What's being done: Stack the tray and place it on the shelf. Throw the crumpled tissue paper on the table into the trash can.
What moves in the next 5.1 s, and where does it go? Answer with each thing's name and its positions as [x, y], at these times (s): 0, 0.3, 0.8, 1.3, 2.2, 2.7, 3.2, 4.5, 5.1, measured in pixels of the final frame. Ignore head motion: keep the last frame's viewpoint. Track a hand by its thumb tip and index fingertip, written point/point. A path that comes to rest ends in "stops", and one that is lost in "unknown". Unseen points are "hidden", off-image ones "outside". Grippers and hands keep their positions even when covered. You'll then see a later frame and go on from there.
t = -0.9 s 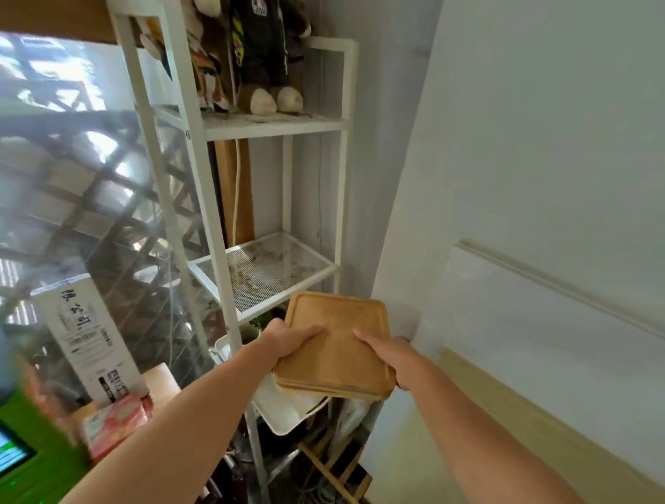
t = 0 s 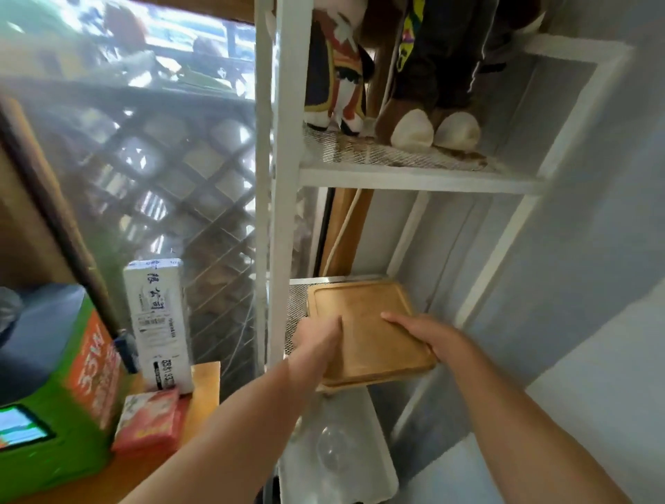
stack of wooden trays: [369, 333] [354, 318] [348, 316] [345, 311] [370, 298] stops
left hand: [336, 316]/[323, 330] [317, 309]/[310, 316] [305, 307]/[297, 308] [313, 328]/[301, 331] outside unknown
right hand: [378, 310]/[395, 323] [366, 297]/[384, 305] [375, 297]/[382, 303] [382, 312]/[388, 318] outside outside outside outside outside

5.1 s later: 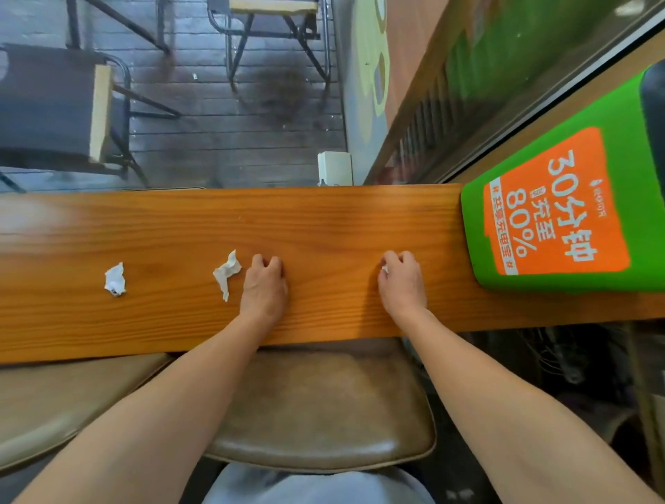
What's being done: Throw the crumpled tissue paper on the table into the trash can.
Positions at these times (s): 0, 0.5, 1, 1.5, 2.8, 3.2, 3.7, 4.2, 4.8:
long crumpled white tissue: [226, 273] [226, 273] [228, 274] [236, 273] hidden [425, 378] [544, 443] [500, 383] [456, 353]
left hand: [280, 272]/[280, 271] [241, 304]/[253, 299] [127, 286]/[116, 274] [130, 302]/[128, 281] [266, 292]/[260, 288] [407, 362]/[402, 347] [518, 424]/[537, 424] [490, 368]/[504, 362] [460, 349]/[461, 335]
right hand: [387, 267]/[385, 262] [344, 284]/[324, 290] [216, 268]/[218, 260] [224, 289]/[226, 263] [311, 308]/[330, 311] [424, 363]/[433, 356] [549, 459]/[547, 445] [504, 386]/[511, 377] [458, 355]/[472, 346]

